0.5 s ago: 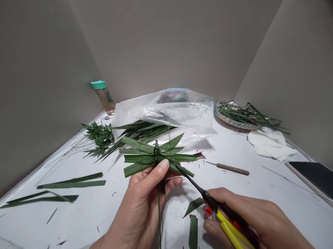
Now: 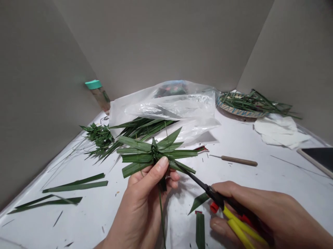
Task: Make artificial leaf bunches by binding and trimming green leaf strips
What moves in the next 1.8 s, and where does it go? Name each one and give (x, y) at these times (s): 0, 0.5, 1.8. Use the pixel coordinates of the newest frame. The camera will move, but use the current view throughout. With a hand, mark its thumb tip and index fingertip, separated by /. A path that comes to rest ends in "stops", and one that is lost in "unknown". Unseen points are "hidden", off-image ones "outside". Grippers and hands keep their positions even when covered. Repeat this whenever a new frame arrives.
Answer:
left hand: (167, 162)/(169, 169) (164, 161)/(172, 161) (168, 165)/(171, 165)

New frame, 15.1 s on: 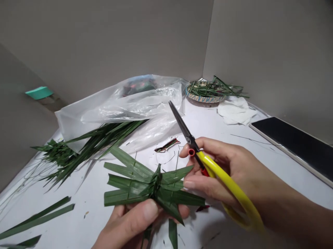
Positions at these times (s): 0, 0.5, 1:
yellow-handled scissors: (205, 160) (202, 168) (202, 168)
woven green leaf bunch: (152, 187) (153, 188) (144, 186)
right hand: (183, 183)/(184, 166) (182, 190)/(198, 178) (177, 185)/(186, 176)

